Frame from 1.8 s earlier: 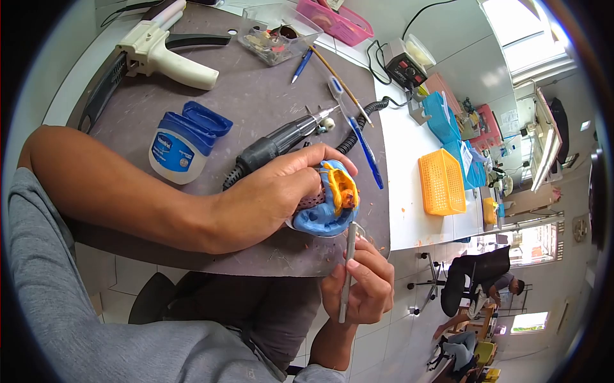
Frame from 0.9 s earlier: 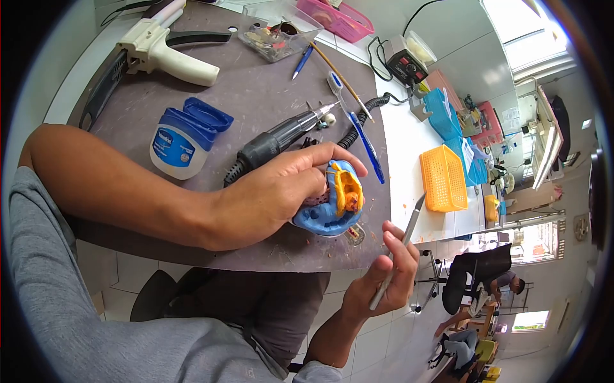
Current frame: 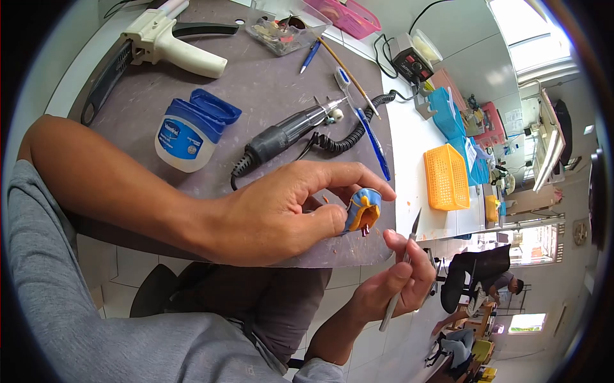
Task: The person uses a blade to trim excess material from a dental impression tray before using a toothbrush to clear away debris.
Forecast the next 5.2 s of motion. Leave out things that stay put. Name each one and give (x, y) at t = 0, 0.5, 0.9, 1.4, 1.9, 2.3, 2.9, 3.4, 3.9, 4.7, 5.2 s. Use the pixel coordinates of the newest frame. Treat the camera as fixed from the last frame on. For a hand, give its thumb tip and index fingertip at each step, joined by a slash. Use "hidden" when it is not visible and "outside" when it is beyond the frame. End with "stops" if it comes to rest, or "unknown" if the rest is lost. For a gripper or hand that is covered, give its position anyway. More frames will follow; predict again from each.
dental impression tray with blue and yellow material: (362, 211) (353, 211) (354, 210) (358, 213) (360, 215) (361, 219) (361, 216) (361, 216) (366, 213) (347, 206) (370, 236)
metal scalpel: (401, 271) (381, 282) (377, 277) (376, 280) (380, 281) (377, 288) (381, 288) (380, 286) (386, 287) (389, 271) (447, 216)
left hand: (342, 215)/(389, 195) (342, 205)/(379, 193) (340, 207)/(375, 194) (348, 220)/(381, 198) (353, 220)/(382, 194) (353, 225)/(379, 200) (358, 222)/(380, 193) (350, 223)/(378, 193) (355, 225)/(380, 194) (355, 196)/(373, 180) (369, 216)/(364, 215)
right hand: (408, 265)/(412, 245) (376, 268)/(393, 259) (372, 259)/(386, 253) (367, 257)/(383, 254) (370, 251)/(383, 254) (374, 267)/(381, 263) (377, 268)/(389, 263) (376, 265)/(388, 260) (380, 256)/(396, 256) (371, 238)/(384, 243) (416, 183)/(434, 187)

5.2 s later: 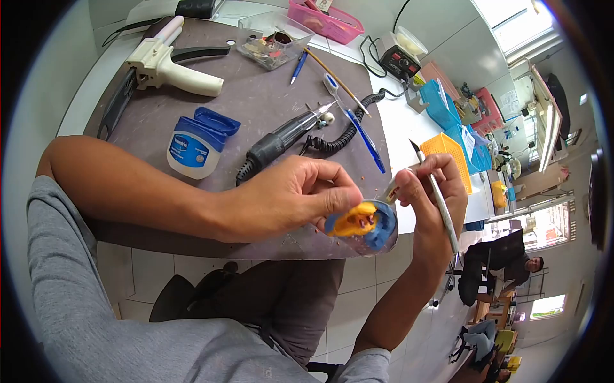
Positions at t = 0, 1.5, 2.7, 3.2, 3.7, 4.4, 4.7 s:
dental impression tray with blue and yellow material: (365, 222) (367, 192) (368, 194) (368, 197) (369, 200) stops
metal scalpel: (437, 196) (368, 267) (369, 263) (369, 267) (371, 273) (371, 267) (378, 279)
left hand: (358, 201)/(358, 204) (348, 211)/(352, 181) (353, 213)/(354, 184) (351, 215)/(354, 186) (351, 220)/(357, 188) (351, 214)/(360, 190) (351, 218)/(360, 194)
right hand: (402, 168)/(422, 171) (351, 249)/(362, 245) (351, 247)/(360, 237) (353, 249)/(361, 241) (356, 255)/(363, 248) (355, 250)/(365, 240) (359, 261)/(371, 257)

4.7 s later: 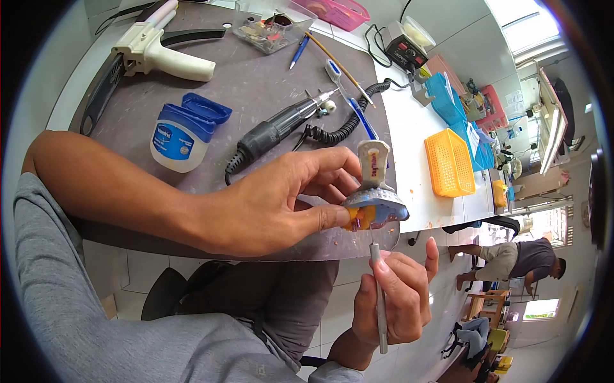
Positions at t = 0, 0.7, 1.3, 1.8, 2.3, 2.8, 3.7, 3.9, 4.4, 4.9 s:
dental impression tray with blue and yellow material: (373, 205) (372, 203) (365, 185) (364, 185) (367, 182) (366, 180) (369, 181) (369, 180) (368, 183) (370, 185)
metal scalpel: (379, 289) (373, 284) (390, 287) (379, 305) (369, 270) (358, 253) (352, 256) stops
left hand: (353, 222)/(363, 194) (347, 225)/(355, 189) (348, 195)/(360, 154) (352, 183)/(357, 154) (351, 181)/(358, 155) (351, 188)/(362, 150) (353, 190)/(364, 158) (351, 190)/(362, 158) (344, 196)/(358, 164) (349, 193)/(364, 171)
right hand: (359, 267)/(372, 266) (360, 264)/(372, 259) (385, 274)/(396, 276) (383, 295)/(381, 298) (356, 267)/(382, 262) (348, 247)/(368, 243) (343, 242)/(357, 245) (341, 239)/(356, 240) (342, 243)/(354, 244) (341, 246)/(355, 248)

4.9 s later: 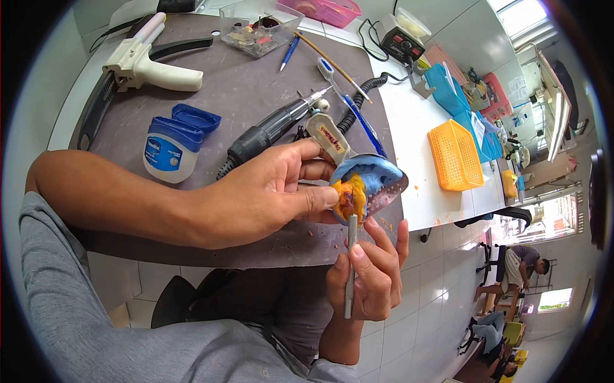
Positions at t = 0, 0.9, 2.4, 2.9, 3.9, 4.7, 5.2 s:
dental impression tray with blue and yellow material: (365, 184) (364, 178) (359, 191) (357, 186) (346, 193) (344, 199) (340, 204)
metal scalpel: (351, 259) (379, 268) (380, 278) (389, 271) (364, 277) (363, 282) (355, 295)
left hand: (341, 194)/(359, 169) (344, 191)/(355, 162) (356, 176)/(354, 172) (355, 189)/(353, 154) (345, 239)/(362, 160) (339, 243)/(357, 162) (336, 253)/(359, 168)
right hand: (340, 249)/(353, 251) (372, 269)/(388, 272) (373, 287)/(394, 262) (380, 292)/(400, 260) (353, 273)/(377, 258) (353, 258)/(368, 257) (346, 267)/(360, 269)

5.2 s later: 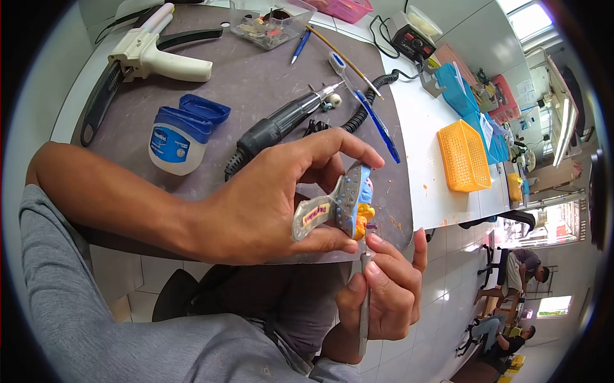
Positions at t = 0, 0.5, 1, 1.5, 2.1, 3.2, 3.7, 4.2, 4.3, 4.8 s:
dental impression tray with blue and yellow material: (353, 201) (357, 212) (361, 225) (362, 232) (384, 192) (373, 212) (370, 212) (362, 215) (361, 216) (373, 205)
metal scalpel: (365, 295) (357, 315) (356, 320) (367, 331) (369, 292) (392, 309) (432, 243) (413, 234) (413, 233) (438, 244)
left hand: (347, 252)/(373, 165) (347, 264)/(381, 169) (352, 249)/(398, 195) (348, 238)/(403, 212) (350, 243)/(400, 140) (363, 198)/(366, 163) (362, 191)/(357, 160) (363, 190)/(355, 166) (361, 193)/(355, 165) (360, 210)/(369, 167)
right hand: (356, 266)/(371, 269) (356, 280)/(370, 285) (354, 286)/(370, 287) (374, 283)/(391, 280) (377, 278)/(373, 278) (389, 314)/(400, 290) (410, 219)/(410, 204) (378, 211)/(380, 201) (376, 213)/(378, 203) (392, 220)/(417, 194)

